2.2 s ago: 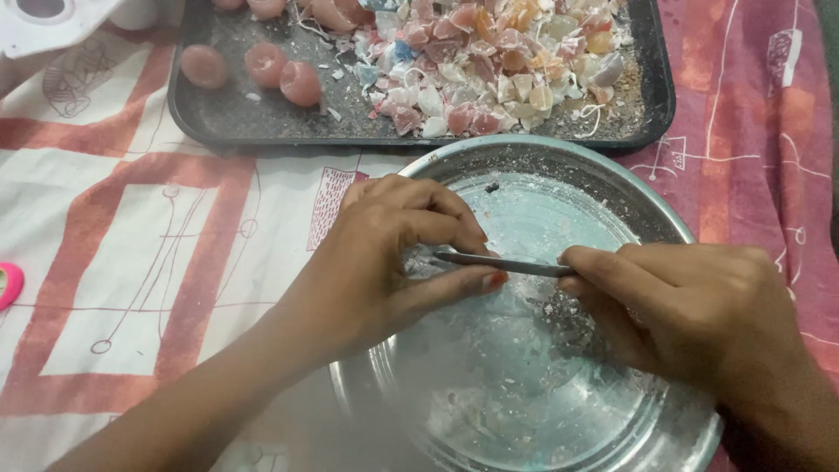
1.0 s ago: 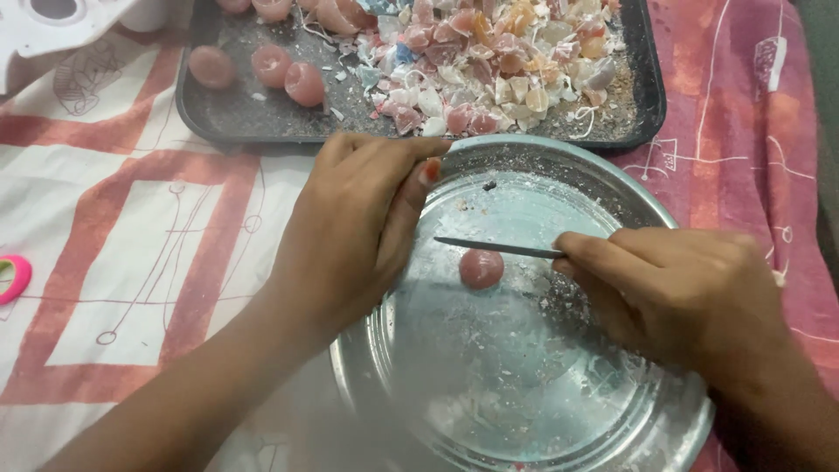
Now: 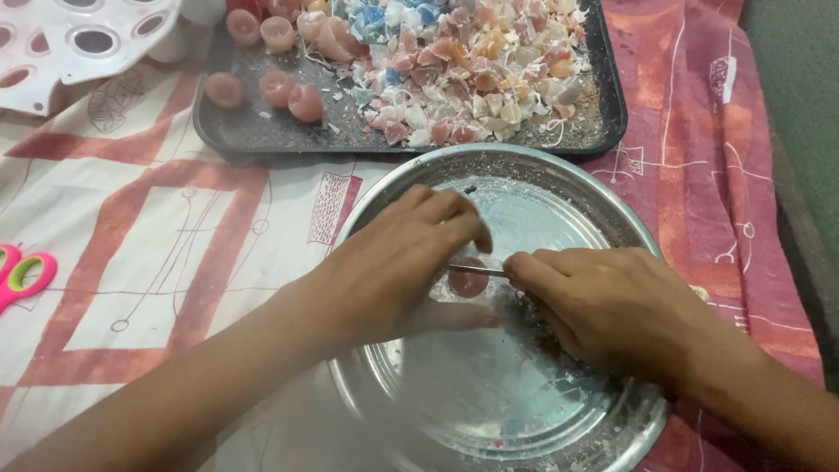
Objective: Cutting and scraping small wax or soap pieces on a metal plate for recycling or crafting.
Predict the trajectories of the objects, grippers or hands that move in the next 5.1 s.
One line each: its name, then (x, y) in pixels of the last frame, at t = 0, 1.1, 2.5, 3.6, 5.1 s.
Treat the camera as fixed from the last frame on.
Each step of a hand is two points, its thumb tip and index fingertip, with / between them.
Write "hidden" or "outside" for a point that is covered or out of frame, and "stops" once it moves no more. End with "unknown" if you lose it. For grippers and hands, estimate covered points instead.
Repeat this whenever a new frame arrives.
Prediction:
knife with cream handle: (493, 273) (502, 272) (498, 277) (472, 272) (491, 249)
round pink wax piece: (468, 278) hidden hidden (457, 266) (456, 265)
left hand: (485, 321)/(482, 250) (507, 210)/(493, 141) (495, 211)/(486, 144) (461, 307)/(457, 254) (462, 262)/(473, 239)
right hand: (535, 297)/(514, 271) (539, 304)/(526, 287) (536, 300)/(519, 283) (526, 295)/(510, 271) (531, 293)/(520, 258)

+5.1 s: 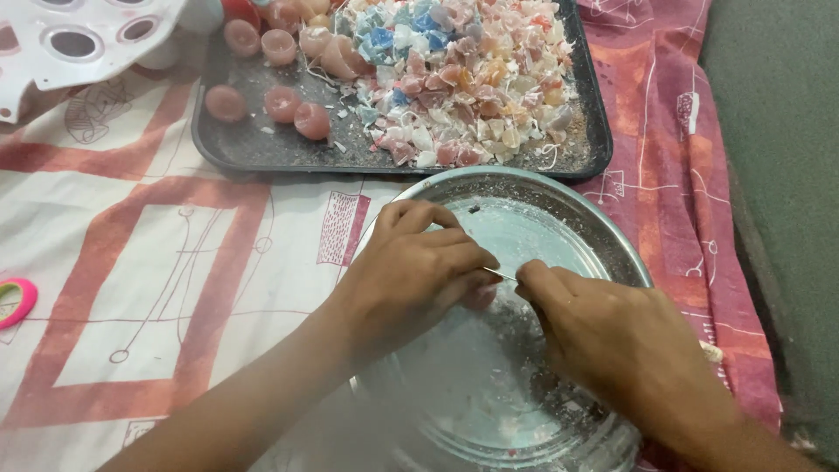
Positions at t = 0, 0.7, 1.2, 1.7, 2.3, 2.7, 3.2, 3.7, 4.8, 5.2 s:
knife with cream handle: (505, 277) (571, 278) (568, 281) (531, 292) (518, 289) (510, 291) (507, 300) (516, 292) (529, 272) (555, 255)
round pink wax piece: (480, 294) (482, 278) (482, 278) (485, 285) (492, 278) stops
left hand: (483, 290)/(492, 268) (493, 317)/(485, 248) (446, 272)/(463, 224) (498, 296)/(461, 274) (509, 282)/(462, 276) (545, 213)/(526, 150) (526, 216)/(529, 159) (532, 222)/(547, 167) (545, 191)/(555, 152) (512, 268)/(472, 220)
right hand: (544, 317)/(533, 285) (600, 316)/(615, 304) (598, 320)/(607, 302) (559, 323)/(567, 310) (551, 326)/(538, 288) (553, 342)/(535, 298) (560, 341)/(548, 325) (544, 315)/(548, 294) (543, 294)/(551, 318) (583, 290)/(587, 275)

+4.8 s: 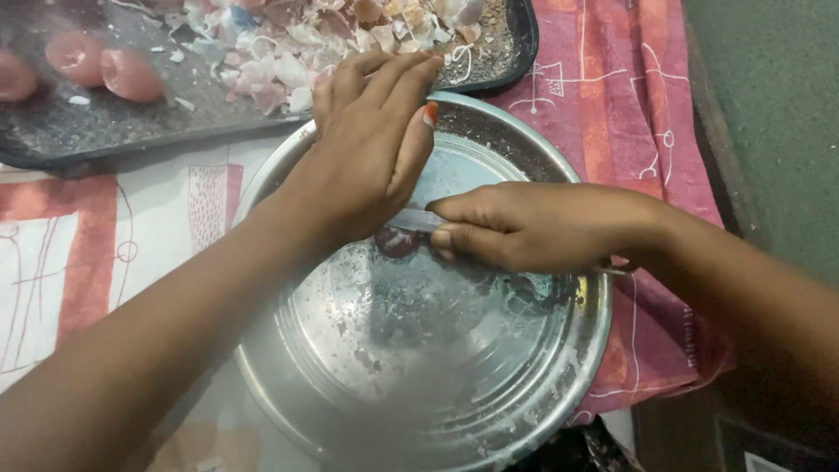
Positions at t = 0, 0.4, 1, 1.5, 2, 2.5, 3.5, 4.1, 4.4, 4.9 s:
knife with cream handle: (422, 220) (448, 195) (463, 203) (472, 192) (462, 204) (474, 204) (450, 230) (420, 240) (406, 246) (410, 255)
round pink wax piece: (399, 239) (399, 239) (363, 220) (355, 228) (355, 228) (355, 228) (353, 227) (389, 255) (389, 255) hidden
left hand: (425, 116)/(435, 59) (394, 223)/(341, 170) (397, 244)/(354, 204) (20, 185)/outside outside outside (362, 256)/(339, 151) (421, 196)/(363, 73) (441, 130)/(388, 39) (425, 152)/(419, 64)
right hand: (437, 245)/(457, 266) (482, 232)/(489, 211) (504, 254)/(508, 225) (496, 236)/(512, 220) (480, 244)/(496, 234) (488, 246)/(501, 232) (486, 270)/(491, 243) (464, 270)/(459, 240) (465, 270)/(454, 245) (466, 282)/(446, 260)

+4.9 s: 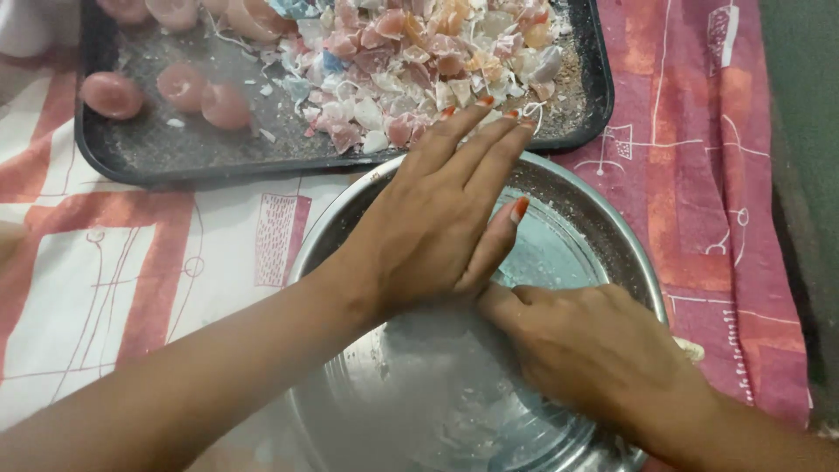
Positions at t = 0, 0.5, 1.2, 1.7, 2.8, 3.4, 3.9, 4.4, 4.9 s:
knife with cream handle: (477, 298) (484, 290) (456, 256) (441, 247) (481, 247) (464, 246) (470, 237) (473, 252) (462, 249)
round pink wax piece: hidden hidden (454, 262) (437, 251) (444, 248) (444, 247) (454, 241) (467, 244) (445, 227)
left hand: (512, 207)/(516, 126) (492, 203)/(508, 134) (456, 292)/(446, 226) (443, 280)/(443, 228) (450, 283)/(445, 223) (450, 273)/(443, 216) (467, 278)/(448, 212) (475, 283)/(454, 213) (450, 277)/(428, 205)
right hand: (524, 330)/(505, 304) (505, 305)/(486, 275) (510, 281)/(490, 251) (505, 256)/(489, 233) (497, 284)/(513, 270) (475, 273)/(493, 270) (492, 270)/(498, 258) (498, 283)/(508, 273) (480, 268)/(501, 281)

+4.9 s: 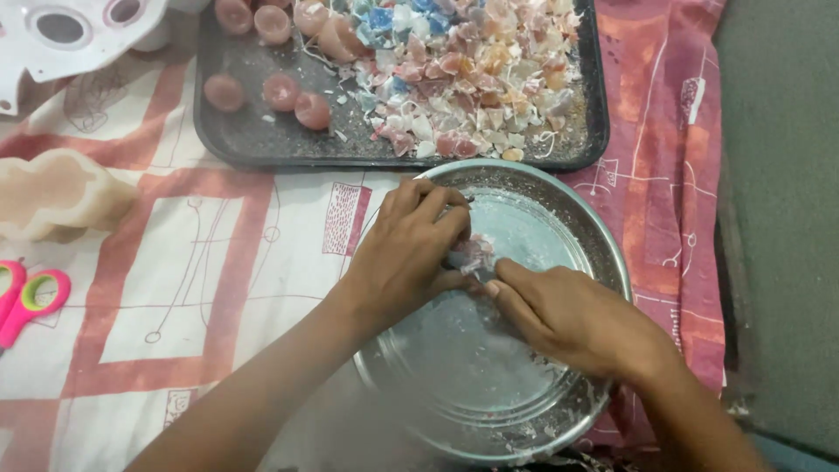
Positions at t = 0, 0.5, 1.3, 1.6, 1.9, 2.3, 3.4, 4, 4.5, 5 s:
knife with cream handle: (481, 270) (541, 264) (563, 276) (564, 320) (538, 318) (523, 277) (540, 305) (493, 277) (591, 209) (590, 214)
round pink wax piece: (472, 253) (460, 261) (476, 264) (418, 244) (408, 265) (414, 269) (464, 272) stops
left hand: (472, 291)/(462, 236) (456, 313)/(471, 221) (475, 285)/(477, 245) (432, 270)/(414, 225) (423, 289)/(407, 241) (430, 294)/(405, 244) (470, 287)/(465, 254) (468, 293)/(464, 262) (458, 284)/(459, 270) (450, 281)/(454, 268)
right hand: (497, 288)/(508, 297) (517, 283)/(564, 286) (588, 309)/(587, 281) (588, 331)/(585, 312) (574, 330)/(561, 309) (541, 297)/(543, 280) (581, 336)/(570, 310) (566, 307)/(576, 290) (536, 307)/(520, 279) (523, 304)/(523, 287)

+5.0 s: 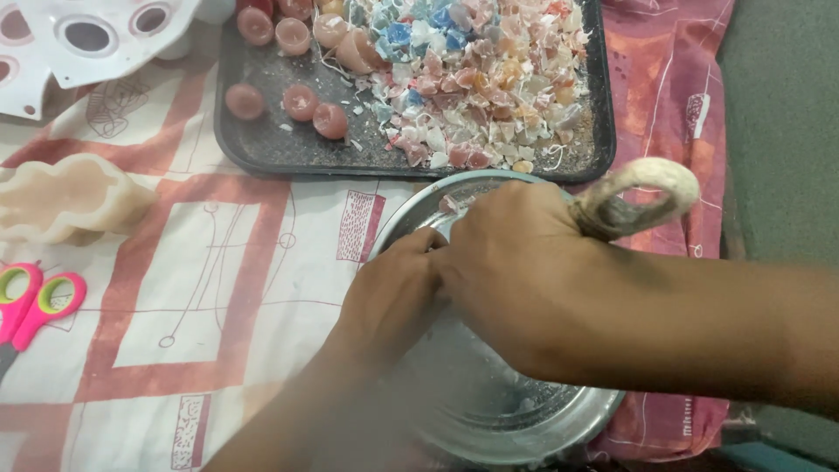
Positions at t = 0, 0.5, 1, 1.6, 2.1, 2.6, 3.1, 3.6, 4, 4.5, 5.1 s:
knife with cream handle: (593, 214) (505, 292) (528, 304) (532, 293) (501, 281) (574, 189) (494, 269) (501, 298) (516, 291) (539, 279) (534, 269)
round pink wax piece: (463, 275) (462, 275) (471, 276) (462, 290) (466, 286) (464, 282) (463, 278) (463, 275) (471, 285) (460, 257) (460, 261)
left hand: (453, 283)/(457, 271) (466, 292)/(463, 258) (477, 292)/(481, 253) (459, 282)/(484, 269) (468, 301)/(481, 269) (464, 291)/(473, 266) (464, 292)/(472, 269) (466, 299)/(473, 263) (458, 320)/(490, 255) (447, 276)/(469, 238) (437, 317)/(438, 218)
right hand: (526, 304)/(527, 287) (596, 338)/(525, 285) (571, 329)/(544, 300) (587, 325)/(562, 288) (565, 308)/(558, 284) (518, 288)/(519, 280) (539, 269)/(546, 265) (521, 321)/(507, 291) (551, 327)/(528, 286) (562, 316)/(558, 289) (546, 306)/(546, 288)

